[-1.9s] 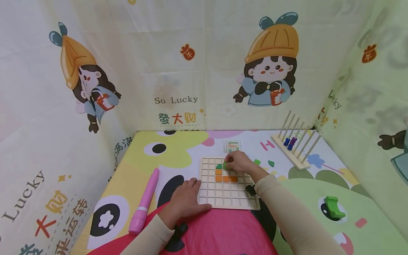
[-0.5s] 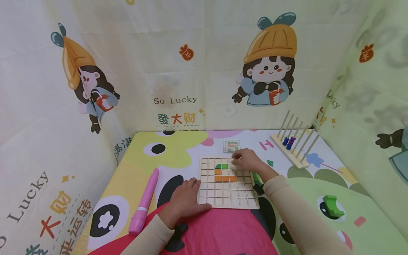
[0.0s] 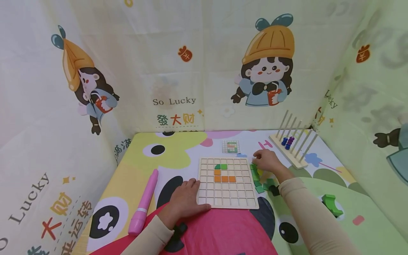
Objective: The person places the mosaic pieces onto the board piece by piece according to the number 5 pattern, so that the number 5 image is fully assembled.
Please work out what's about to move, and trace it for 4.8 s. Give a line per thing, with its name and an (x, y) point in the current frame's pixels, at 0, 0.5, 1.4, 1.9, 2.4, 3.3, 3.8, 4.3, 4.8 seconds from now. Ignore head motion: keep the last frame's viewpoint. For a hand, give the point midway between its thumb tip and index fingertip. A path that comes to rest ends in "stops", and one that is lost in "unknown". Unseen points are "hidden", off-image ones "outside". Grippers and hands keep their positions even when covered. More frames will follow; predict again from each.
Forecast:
light green square tile: (255, 161) (255, 162) (252, 161) (243, 161) (232, 163) (230, 167) stops
right hand: (254, 159) (256, 162) (253, 161) (244, 161) (233, 163) (231, 166) (231, 167) (237, 161) (251, 164)

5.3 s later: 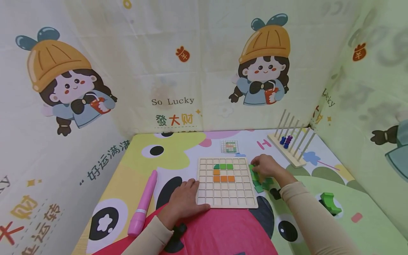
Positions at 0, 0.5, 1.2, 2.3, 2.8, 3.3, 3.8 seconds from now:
light green square tile: (252, 167) (252, 167) (251, 166) (236, 165) stops
right hand: (253, 169) (253, 168) (252, 164) (237, 165) (237, 166) (241, 160) (255, 164)

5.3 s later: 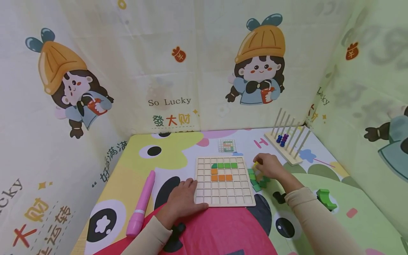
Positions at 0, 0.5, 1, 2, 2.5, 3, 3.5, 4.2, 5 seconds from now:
yellow quarter-circle tile: (256, 164) (251, 164) (240, 169) (235, 176) stops
right hand: (256, 165) (248, 166) (239, 171) (233, 177) (233, 177) (237, 171) (250, 166) (251, 172) (251, 174)

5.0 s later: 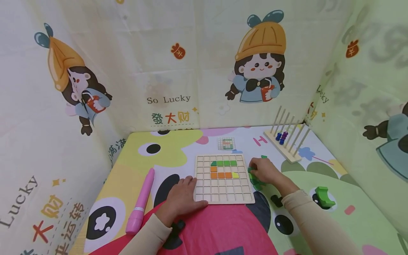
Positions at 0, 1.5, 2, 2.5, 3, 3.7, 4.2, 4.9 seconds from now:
dark green square tile: (251, 169) (236, 181) stops
dark green square tile: hidden hidden hidden hidden hidden (264, 176) (265, 176) (246, 179)
right hand: (251, 172) (238, 182) (237, 182) (239, 179) (256, 170) (267, 178) (267, 176) (248, 180)

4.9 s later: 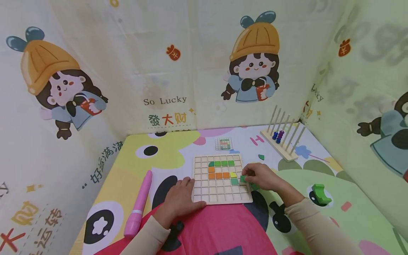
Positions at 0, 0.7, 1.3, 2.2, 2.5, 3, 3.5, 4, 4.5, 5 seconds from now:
dark green square tile: (243, 178) (235, 187) stops
dark green quarter-circle tile: (261, 157) (261, 157) (261, 157) (261, 157) (261, 157) (261, 157) (260, 156) (254, 158) (240, 186) (236, 193)
right hand: (245, 179) (237, 188) (237, 189) (241, 180) (258, 163) (263, 158) (261, 159) (252, 160) (240, 187) (236, 195)

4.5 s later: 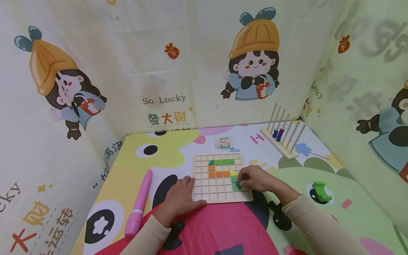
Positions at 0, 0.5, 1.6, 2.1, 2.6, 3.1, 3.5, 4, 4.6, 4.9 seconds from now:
dark green quarter-circle tile: (240, 184) (236, 192) (235, 194) (236, 194) (236, 194) (236, 194) (236, 194) hidden hidden hidden
dark green square tile: (260, 179) (260, 179) (260, 179) (260, 179) (259, 178) (254, 177) (232, 189) (228, 193) stops
right hand: (241, 185) (237, 193) (236, 192) (257, 175) (261, 182) (254, 179) (234, 189) (230, 194) stops

